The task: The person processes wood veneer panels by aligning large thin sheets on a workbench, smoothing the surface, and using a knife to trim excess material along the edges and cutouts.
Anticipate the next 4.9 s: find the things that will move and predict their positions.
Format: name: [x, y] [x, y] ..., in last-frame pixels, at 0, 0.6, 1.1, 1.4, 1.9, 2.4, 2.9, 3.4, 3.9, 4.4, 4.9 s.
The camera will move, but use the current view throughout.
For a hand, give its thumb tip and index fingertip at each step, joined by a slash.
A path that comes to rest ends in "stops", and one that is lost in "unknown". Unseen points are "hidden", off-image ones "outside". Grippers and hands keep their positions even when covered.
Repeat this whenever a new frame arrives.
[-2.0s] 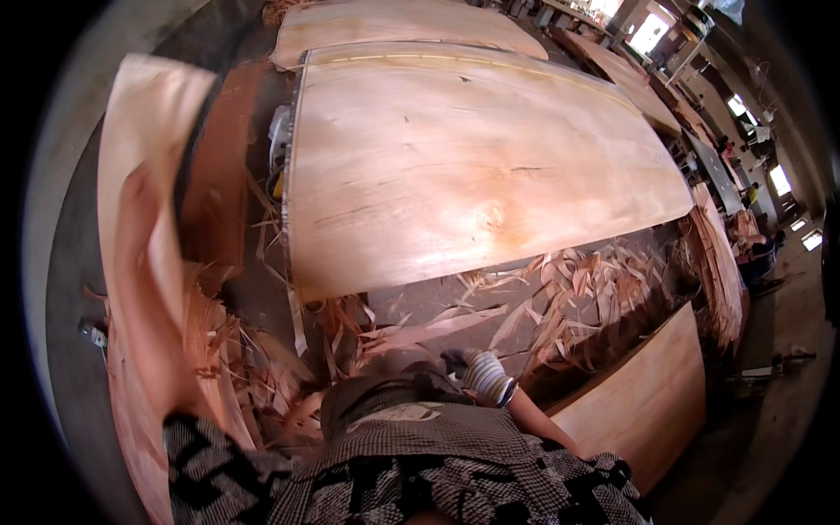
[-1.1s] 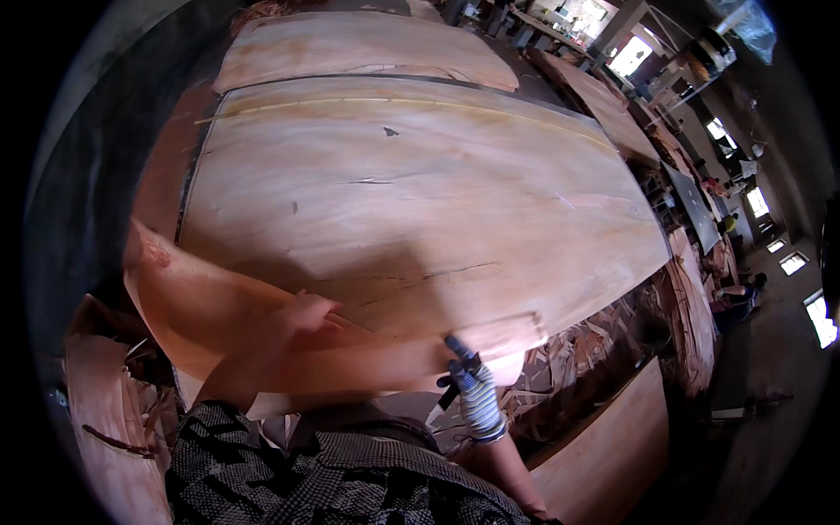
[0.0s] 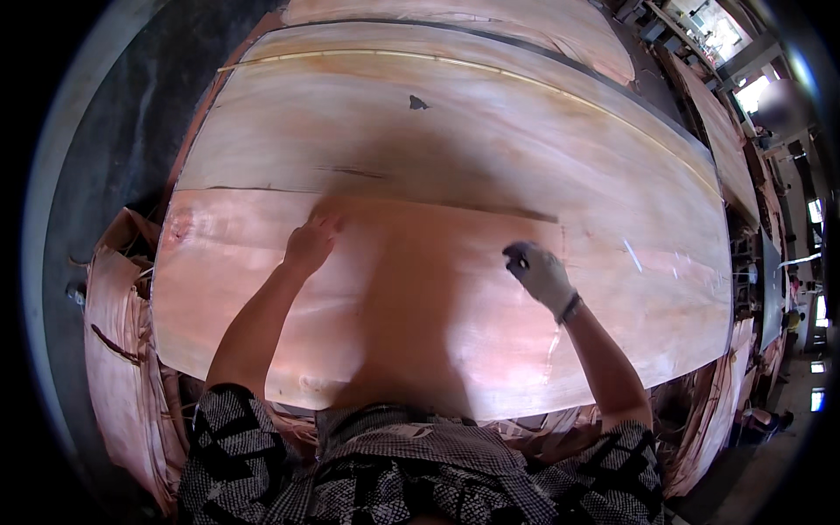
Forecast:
thin reddish veneer sheet: [367, 295] [356, 289] [368, 195] [371, 152] [365, 155] [374, 145] [363, 147] [377, 149] [379, 146] [347, 132] [395, 272]
black utility knife: [514, 259] [487, 265] [506, 159] [462, 106] [426, 105] [437, 134] [419, 95] [507, 166] [540, 122] [575, 187] [700, 329]
left hand: [333, 244]/[336, 219] [311, 220]/[313, 212] [307, 120]/[309, 113] [399, 117]/[404, 98] [374, 96]/[372, 81] [418, 112]/[421, 104] [427, 119]/[425, 113] [425, 119]/[424, 114] [423, 120]/[421, 112] [326, 121]/[333, 98] [357, 224]/[357, 221]
right hand: [509, 267]/[507, 256] [483, 258]/[488, 252] [504, 160]/[507, 158] [464, 105]/[467, 105] [428, 104]/[434, 105] [442, 135]/[446, 131] [430, 100]/[433, 97] [502, 166]/[507, 165] [525, 133]/[531, 135] [544, 197]/[557, 192] [692, 323]/[689, 329]

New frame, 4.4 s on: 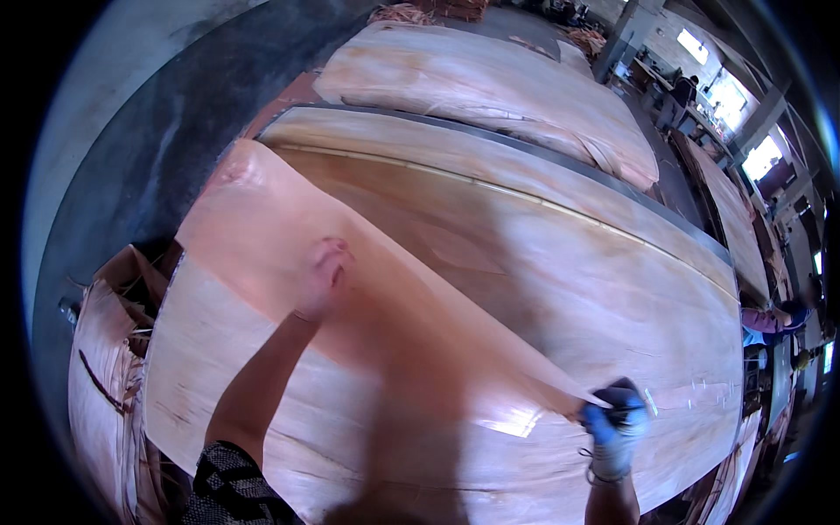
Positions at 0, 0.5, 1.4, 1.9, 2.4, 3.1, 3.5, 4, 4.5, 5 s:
thin reddish veneer sheet: [367, 302] [409, 444] [399, 407] [368, 387] [372, 379] [381, 386] [399, 388] [403, 428] [360, 509] outside
black utility knife: [614, 396] [706, 463] [527, 367] [353, 318] [503, 367] [481, 382] [512, 344] [486, 440] outside outside
left hand: [343, 259]/[353, 237] [376, 421]/[375, 416] [370, 319]/[373, 310] [319, 309]/[316, 286] [354, 320]/[320, 285] [350, 323]/[316, 286] [357, 327]/[358, 318] [347, 331]/[361, 316] [238, 490]/[256, 480] [202, 492]/[205, 470]
right hand: [580, 406]/[594, 399] [699, 459]/[696, 464] [532, 367]/[531, 355] [367, 329]/[369, 322] [495, 359]/[494, 356] [475, 375]/[477, 370] [511, 354]/[519, 338] [496, 450]/[501, 444] outside outside

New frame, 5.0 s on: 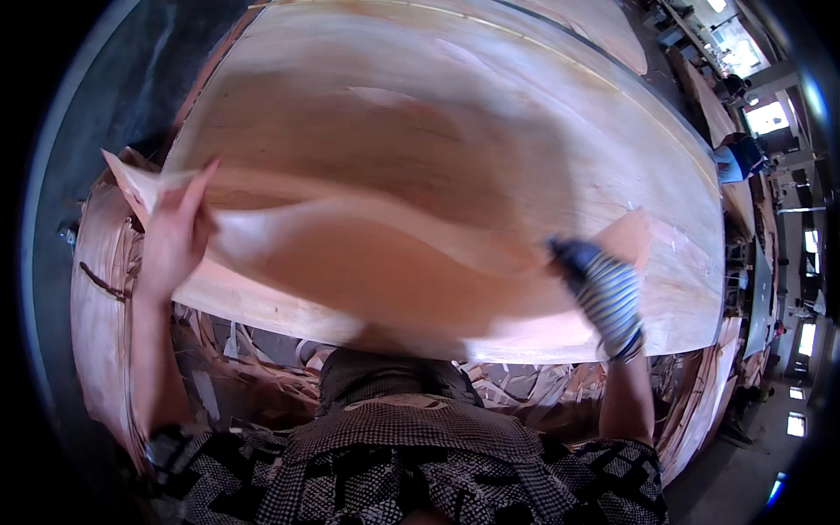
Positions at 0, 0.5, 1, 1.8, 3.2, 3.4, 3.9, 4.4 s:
thin reddish veneer sheet: [367, 256] [363, 327] [377, 301] [359, 251] [359, 247] [346, 247] [350, 257] [400, 254]
black utility knife: [560, 259] [492, 317] [491, 306] [467, 246] [546, 264] [400, 218] [494, 250] [578, 209]
left hand: [194, 219]/[213, 160] [222, 298]/[218, 255] [265, 228]/[278, 195] [258, 185]/[261, 169] [387, 261]/[382, 234] [389, 259]/[385, 234] [382, 261]/[382, 234] [372, 258]/[375, 231]
right hand: [562, 270]/[559, 247] [494, 329]/[500, 308] [498, 314]/[504, 298] [471, 251]/[472, 245] [547, 263]/[551, 260] [415, 222]/[414, 217] [502, 255]/[499, 245] [567, 218]/[571, 218]

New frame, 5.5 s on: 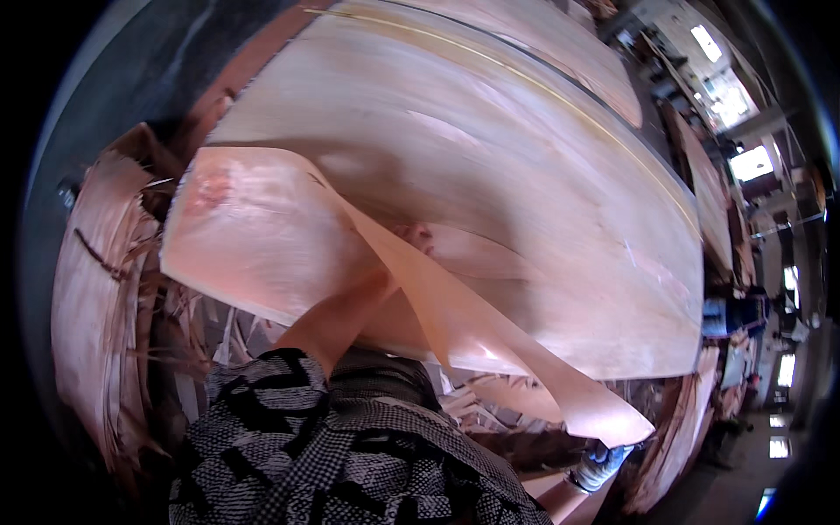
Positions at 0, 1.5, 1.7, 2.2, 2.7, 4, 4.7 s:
thin reddish veneer sheet: [367, 269] [250, 310] [266, 289] [277, 264] [243, 240] [251, 240] [273, 245]
black utility knife: [617, 449] [577, 452] [588, 429] [585, 354] [276, 254] [250, 215] [364, 290]
left hand: [428, 248]/[426, 234] [193, 256]/[195, 253] [214, 225]/[218, 223] [241, 197]/[245, 187] [199, 217]/[196, 195] [236, 245]/[238, 224] [228, 240]/[234, 224]
right hand: [609, 438]/[620, 427] [594, 439]/[594, 436] [602, 417]/[601, 413] [597, 338]/[602, 339] [279, 257]/[280, 249] [257, 217]/[262, 216] [372, 289]/[380, 290]

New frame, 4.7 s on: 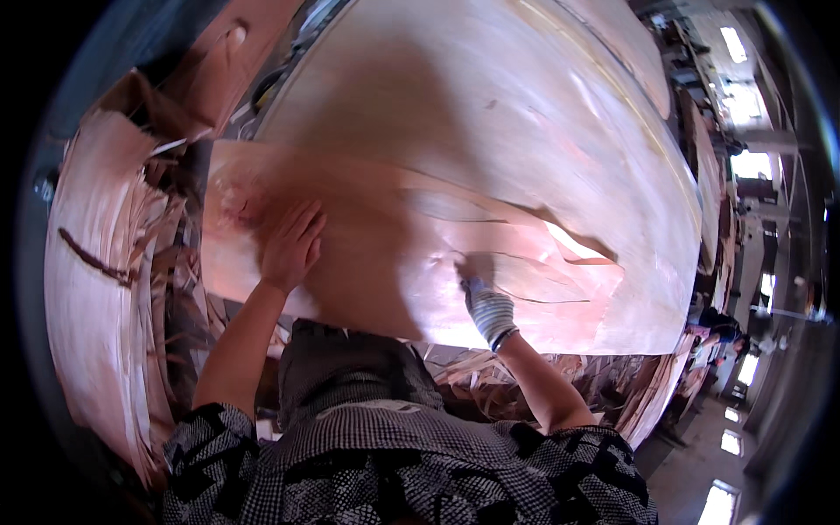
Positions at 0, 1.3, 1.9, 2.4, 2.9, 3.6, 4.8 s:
thin reddish veneer sheet: [387, 249] [365, 296] [79, 253] [79, 280] stops
black utility knife: [465, 285] [573, 461] [72, 252] [83, 275] [154, 178] [264, 104] [259, 31]
white paper tape strip: hidden hidden hidden [301, 18] [301, 18] [316, 15] outside
left hand: [314, 238]/[322, 217] [283, 301]/[298, 268] unknown
right hand: [475, 287]/[481, 286] [570, 451]/[581, 447] [102, 225]/[58, 190] [89, 285]/[87, 264] [156, 195]/[161, 181] [242, 107]/[260, 102] [245, 31]/[259, 28]

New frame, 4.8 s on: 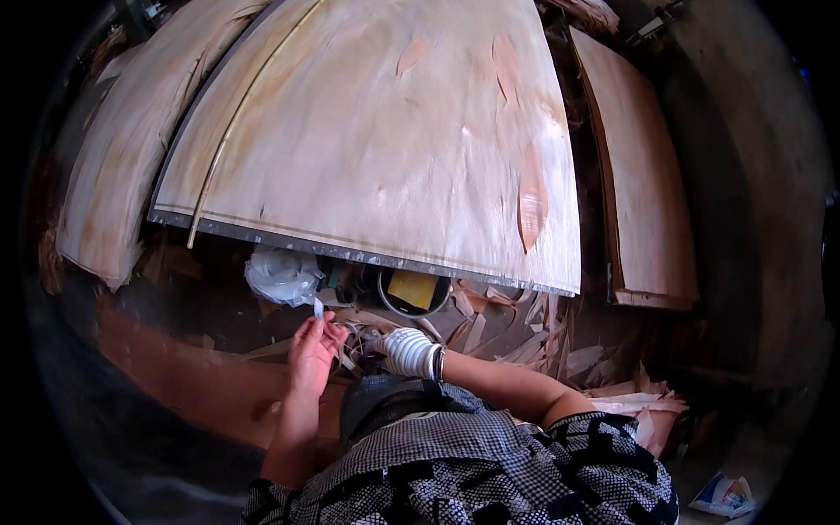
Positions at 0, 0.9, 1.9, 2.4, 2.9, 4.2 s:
black utility knife: [373, 345] [473, 330] [421, 306] [417, 359] [621, 317] [618, 217]
white paper tape strip: [319, 311] [441, 297] [292, 389] [423, 351] [593, 302] [608, 232]
left hand: [321, 330]/[333, 327] [421, 301]/[421, 302] [134, 503]/[130, 503] [399, 363]/[400, 357] [500, 307]/[501, 294] [505, 251]/[506, 227]
right hand: [379, 360]/[367, 348] [484, 332]/[483, 330] [418, 312]/[421, 296] [416, 366]/[404, 347] [617, 314]/[617, 309] [608, 214]/[606, 212]

